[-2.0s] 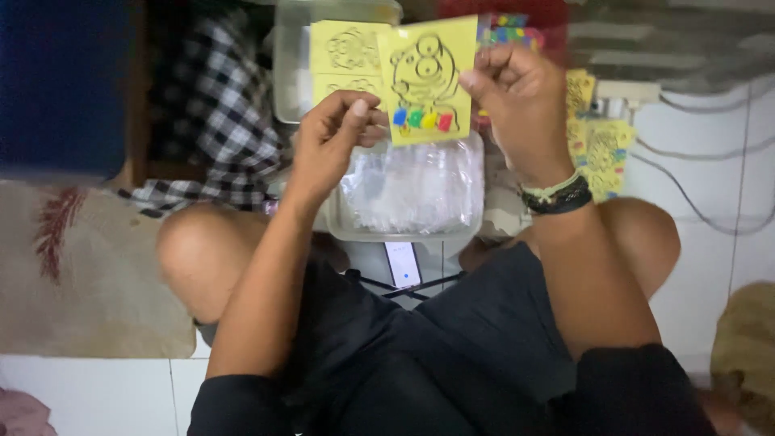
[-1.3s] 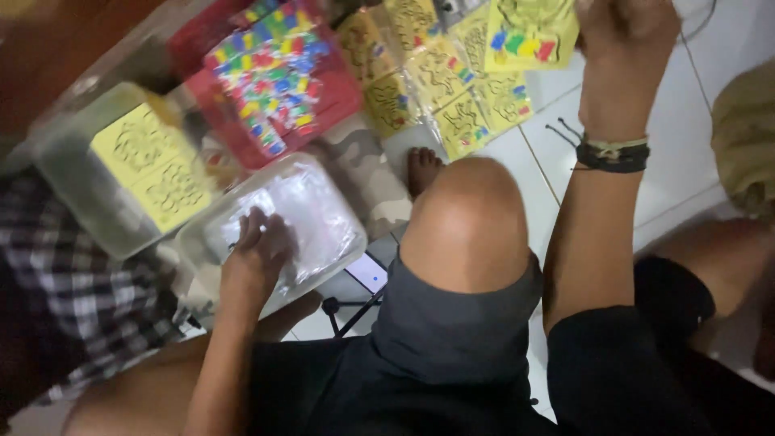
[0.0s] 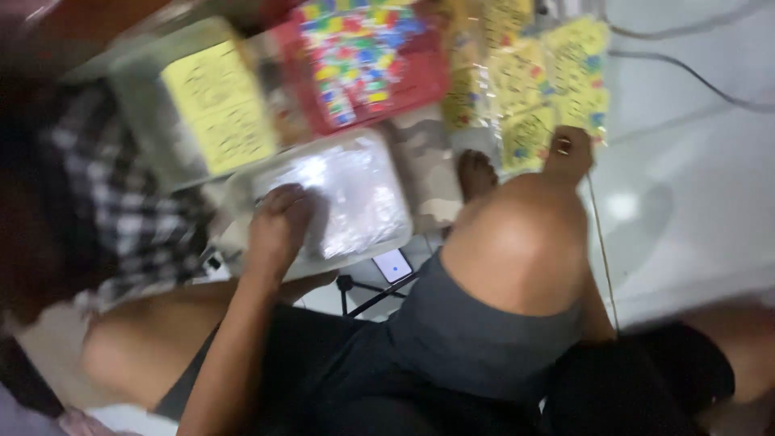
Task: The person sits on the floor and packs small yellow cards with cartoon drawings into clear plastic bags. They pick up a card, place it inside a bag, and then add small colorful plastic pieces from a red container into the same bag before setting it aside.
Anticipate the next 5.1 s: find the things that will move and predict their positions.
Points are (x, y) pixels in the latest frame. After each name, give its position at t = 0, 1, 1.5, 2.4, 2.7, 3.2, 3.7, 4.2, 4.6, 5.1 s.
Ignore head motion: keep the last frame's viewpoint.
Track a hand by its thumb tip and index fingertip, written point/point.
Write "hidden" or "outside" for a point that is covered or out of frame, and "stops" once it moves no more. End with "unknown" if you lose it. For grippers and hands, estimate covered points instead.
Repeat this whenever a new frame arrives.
bagged yellow big-eyed cartoon card with colored pieces: (530, 136) (479, 166) (426, 197) stops
clear plastic bag: hidden (210, 144) (225, 158) (232, 157) (215, 146) (44, 121) (14, 130) (72, 121) (215, 156) (250, 175)
yellow card with smiling flower drawing: (232, 133) (232, 133) (232, 133) (232, 133) (232, 133) (232, 133) (221, 142) (219, 69) (185, 66) (180, 118)
left hand: (313, 207)/(314, 206) (221, 207)/(205, 170) (243, 184)/(238, 167) (256, 187)/(245, 168) (219, 168)/(209, 147) (66, 146)/(39, 137) (31, 151)/(4, 140) (101, 151)/(82, 143) (211, 173)/(201, 159) (243, 192)/(233, 168)
right hand: (560, 142)/(559, 135) (239, 142)/(242, 129) (219, 149)/(201, 107) (237, 170)/(229, 162) (228, 157)/(213, 147) (262, 132)/(244, 88) (240, 115)/(235, 103) (288, 103)/(243, 5) (271, 82)/outside (245, 120)/(163, 23)

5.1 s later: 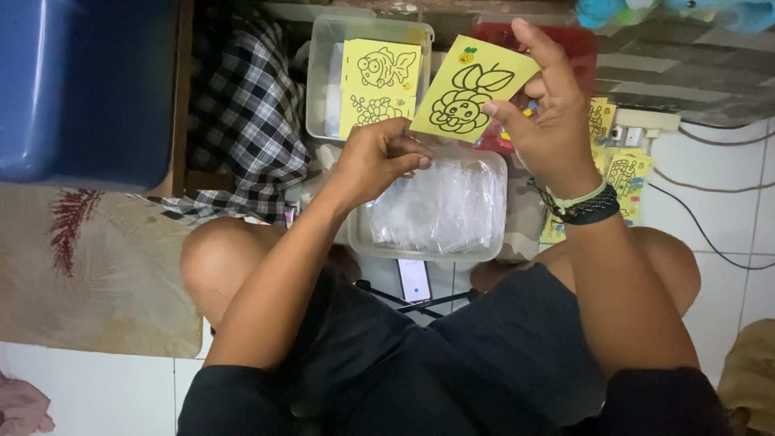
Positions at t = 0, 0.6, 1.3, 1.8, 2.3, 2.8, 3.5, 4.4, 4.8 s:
clear plastic bag: (436, 153) (428, 140) (430, 148) (415, 122) (381, 102) (384, 105) (398, 125) (441, 200) (434, 195)
yellow card with smiling flower drawing: (472, 90) (432, 132) (425, 154) (410, 130) (380, 111) (382, 112) (396, 133) (440, 208) (433, 203)
small strip of colorful pieces: hidden hidden hidden hidden hidden (507, 111) (525, 89) (485, 152) (453, 170)
left hand: (421, 164)/(424, 143) (424, 159)/(424, 143) (425, 162)/(422, 139) (393, 138)/(398, 125) (367, 118)/(368, 105) (368, 119)/(369, 108) (385, 142)/(382, 135) (430, 214)/(432, 198) (423, 209)/(429, 195)
right hand: (490, 112)/(520, 30) (467, 118)/(467, 97) (458, 129)/(452, 123) (502, 89)/(501, 78) (504, 137)/(520, 112) (507, 134)/(506, 102) (529, 104)/(535, 62) (481, 152)/(503, 148) (452, 176)/(469, 154)

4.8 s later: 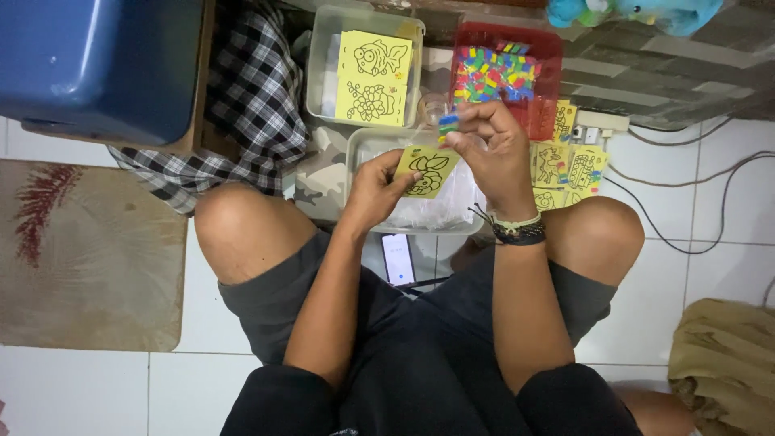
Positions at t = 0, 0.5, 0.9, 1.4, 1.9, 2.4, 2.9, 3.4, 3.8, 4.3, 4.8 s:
clear plastic bag: (426, 165) (426, 168) (428, 181) (404, 172) (358, 111) (363, 110) (412, 140) (426, 144) (431, 146) (423, 146) (417, 147)
yellow card with smiling flower drawing: (425, 171) (427, 173) (426, 186) (403, 179) (357, 122) (362, 119) (410, 144) (423, 151) (427, 155) (422, 153) (419, 152)
small strip of colorful pieces: (447, 128) (443, 144) (430, 196) (405, 192) (368, 137) (370, 133) (411, 156) (422, 162) (427, 169) (425, 166) (425, 159)
thin wooden stick: hidden hidden hidden hidden hidden (428, 90) (464, 101) (463, 119) (442, 132) hidden hidden
left hand: (416, 179)/(422, 165) (418, 181)/(422, 160) (422, 188)/(424, 166) (397, 183)/(400, 162) (350, 130)/(347, 113) (355, 125)/(352, 109) (399, 148)/(402, 135) (409, 156)/(415, 144) (418, 160)/(422, 144) (409, 158)/(411, 142) (417, 153)/(412, 130)
right hand: (446, 134)/(461, 114) (455, 134)/(454, 137) (457, 164)/(463, 154) (431, 178)/(434, 164) (428, 138)/(427, 107) (426, 111)/(431, 108) (478, 90)/(484, 88) (464, 109)/(469, 106) (449, 122)/(454, 114) (482, 105)/(504, 61) (440, 137)/(441, 135)

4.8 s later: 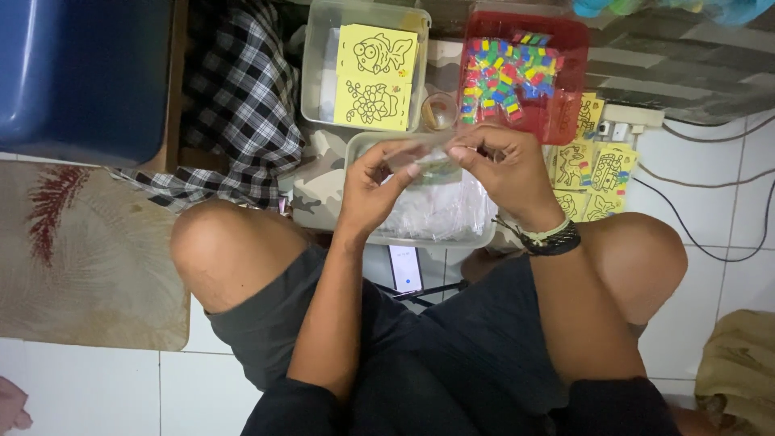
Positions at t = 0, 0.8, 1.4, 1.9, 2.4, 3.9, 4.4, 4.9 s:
clear plastic bag: (426, 162) (414, 169) (409, 172) (412, 179) (407, 169) (735, 171) (662, 178) (569, 157)
yellow card with smiling flower drawing: (429, 168) (414, 174) (409, 173) (412, 179) (407, 169) (733, 170) (662, 178) (569, 157)
small strip of colorful pieces: (435, 176) (425, 185) (419, 181) (423, 189) (420, 185) (703, 195) (655, 193) (569, 170)
left hand: (426, 168)/(422, 143) (401, 160)/(406, 142) (394, 163)/(397, 146) (390, 161)/(389, 157) (387, 154)/(383, 148) (404, 214)/(405, 172) (416, 235)/(426, 192) (401, 222)/(404, 177)
right hand: (451, 153)/(452, 151) (454, 138)/(480, 85) (440, 157)/(441, 145) (447, 149)/(448, 144) (441, 157)/(446, 145) (716, 190)/(724, 185) (664, 189)/(667, 189) (577, 163)/(575, 161)

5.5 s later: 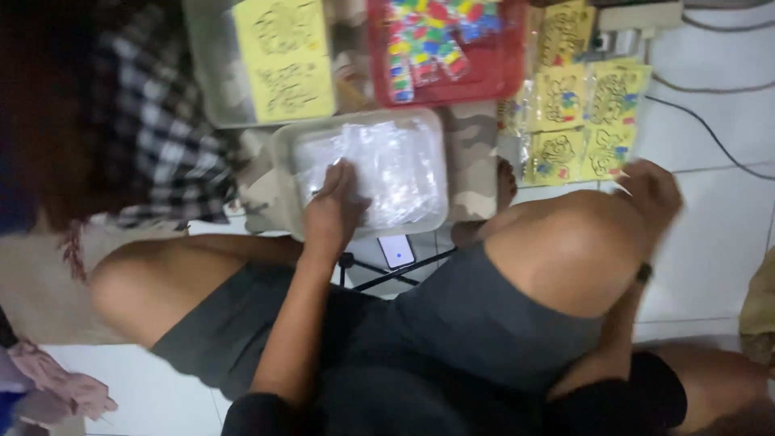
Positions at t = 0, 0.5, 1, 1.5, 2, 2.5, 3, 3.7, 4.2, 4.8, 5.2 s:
clear plastic bag: hidden hidden (391, 126) (347, 172) (351, 161) (348, 171) (358, 162) (345, 158) (340, 162) (378, 186) (378, 180)
yellow card with flower bouquet drawing: (292, 88) (292, 88) (292, 88) (292, 88) (292, 88) (292, 88) (292, 88) (281, 81) (377, 37) (379, 86) (362, 112)
left hand: (367, 206)/(351, 166) (358, 195)/(338, 153) (338, 187)/(323, 153) (330, 184)/(333, 171) (337, 168)/(334, 156) (351, 173)/(343, 158) (349, 181)/(348, 168) (336, 176)/(343, 166) (327, 171)/(327, 159) (356, 197)/(358, 183) (354, 192)/(357, 173)
right hand: (625, 176)/(637, 173) (441, 134)/(449, 116) (404, 119)/(409, 126) (357, 156)/(355, 148) (349, 157)/(353, 141) (345, 173)/(348, 151) (317, 77)/(298, 59) (296, 68)/(286, 50) (407, 61)/(423, 43) (398, 113)/(434, 35) (384, 132)/(396, 63)

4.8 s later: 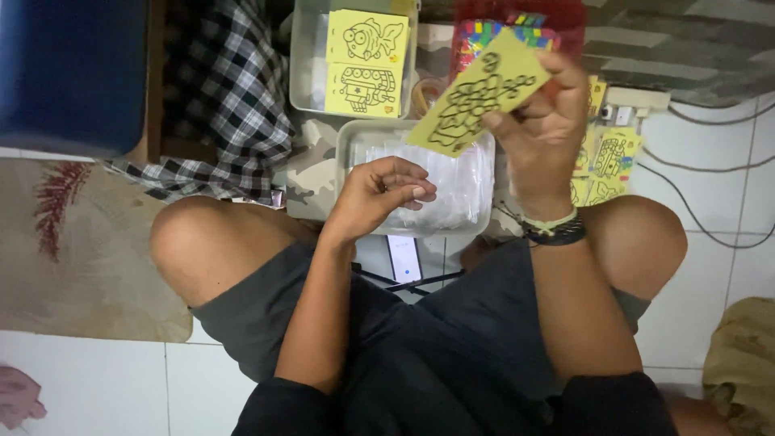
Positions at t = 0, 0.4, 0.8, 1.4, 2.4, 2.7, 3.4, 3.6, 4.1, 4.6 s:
clear plastic bag: (442, 185) (442, 181) (434, 175) (415, 178) (412, 187) (420, 181) (383, 146) (382, 146) (390, 143) (431, 157)
yellow card with flower bouquet drawing: (478, 94) (455, 115) (458, 108) (417, 161) (410, 193) (417, 188) (381, 158) (382, 158) (390, 155) (429, 169)
small strip of colorful pieces: hidden hidden hidden hidden hidden hidden (508, 93) (510, 93) (511, 66) (492, 105)
left hand: (420, 193)/(422, 181) (418, 189)/(422, 173) (411, 184)/(416, 166) (410, 178)/(409, 166) (407, 180)/(412, 173) (416, 190)/(417, 164) (373, 164)/(375, 158) (372, 165)/(373, 159) (381, 162)/(383, 152) (417, 177)/(422, 164)
right hand: (487, 119)/(544, 59) (470, 135)/(505, 76) (477, 122)/(504, 71) (435, 145)/(438, 126) (428, 180)/(425, 159) (436, 162)/(435, 159) (491, 98)/(511, 90) (501, 102)/(514, 99) (515, 68)/(515, 61) (479, 118)/(485, 101)

